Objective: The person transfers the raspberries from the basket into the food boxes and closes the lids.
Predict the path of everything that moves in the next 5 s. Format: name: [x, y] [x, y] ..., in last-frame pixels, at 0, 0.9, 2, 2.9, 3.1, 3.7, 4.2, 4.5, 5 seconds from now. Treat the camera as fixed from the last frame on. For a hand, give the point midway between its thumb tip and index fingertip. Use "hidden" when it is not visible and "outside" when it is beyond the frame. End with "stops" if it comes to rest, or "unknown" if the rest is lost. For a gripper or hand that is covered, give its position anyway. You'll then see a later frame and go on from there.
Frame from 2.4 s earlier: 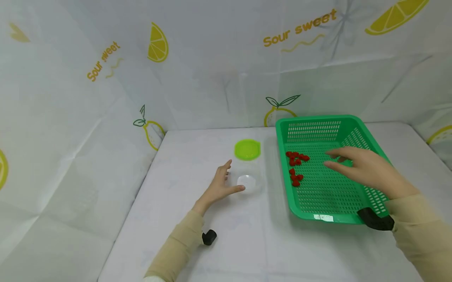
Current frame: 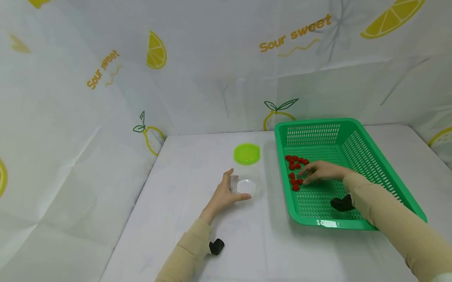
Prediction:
red raspberry: [299, 182] [302, 181] [308, 180] [297, 169] [286, 167] [249, 165] [241, 165] [234, 168] [236, 173]
right hand: [307, 181] [310, 183] [316, 182] [306, 170] [295, 168] [257, 165] [248, 166] [242, 169] [243, 173]

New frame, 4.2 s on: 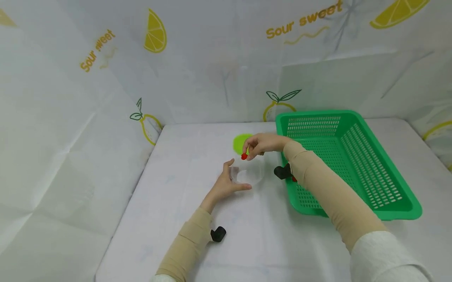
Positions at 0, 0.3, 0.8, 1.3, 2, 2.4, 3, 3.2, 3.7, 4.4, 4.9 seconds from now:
red raspberry: [244, 157] [237, 159] [238, 164] [240, 166] [240, 170] [239, 175] stops
right hand: [250, 157] [244, 161] [245, 165] [247, 166] [246, 169] [247, 168] [248, 167] [249, 161] [274, 137] [296, 156] [299, 164]

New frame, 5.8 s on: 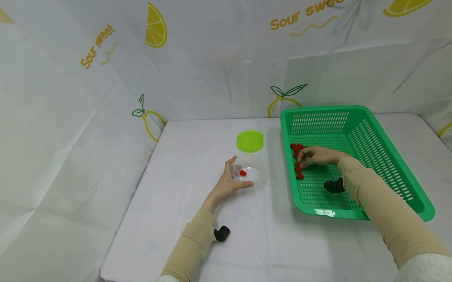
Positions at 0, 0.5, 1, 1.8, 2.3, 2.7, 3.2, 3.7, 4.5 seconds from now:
red raspberry: [297, 165] [298, 165] [300, 164] [310, 156] [300, 149] [288, 146] [267, 147] [253, 150] [244, 159]
right hand: [306, 165] [306, 166] [309, 164] [318, 156] [310, 150] [297, 147] [276, 148] [260, 150] [252, 158]

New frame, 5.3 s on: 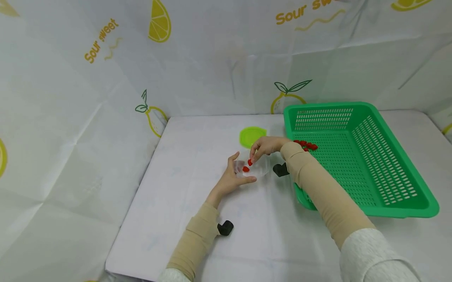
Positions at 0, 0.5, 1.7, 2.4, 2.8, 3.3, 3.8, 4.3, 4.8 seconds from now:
right hand: [257, 161] [257, 161] [258, 142] [302, 144] [308, 155] [308, 164] stops

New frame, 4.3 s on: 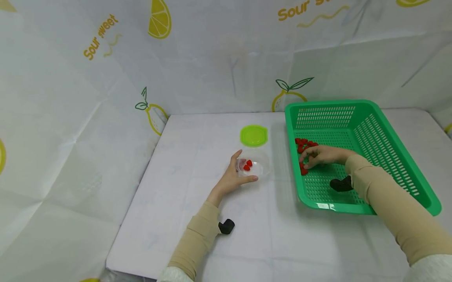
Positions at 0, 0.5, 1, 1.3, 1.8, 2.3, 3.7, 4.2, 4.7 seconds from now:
red raspberry: [302, 165] [303, 165] [304, 163] [306, 160] [312, 155] [310, 148] [264, 141] [255, 141] [251, 146]
right hand: [309, 166] [310, 165] [311, 163] [314, 160] [321, 155] [320, 149] [272, 140] [263, 141] [257, 145]

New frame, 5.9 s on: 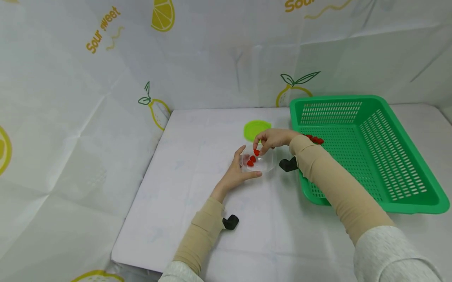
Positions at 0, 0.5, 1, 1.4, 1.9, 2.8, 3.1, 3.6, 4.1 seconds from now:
red raspberry: [256, 153] [257, 153] [266, 165] stops
right hand: [263, 152] [263, 152] [264, 152] [263, 152] [265, 151] [287, 137] [303, 137] [319, 138] [320, 142]

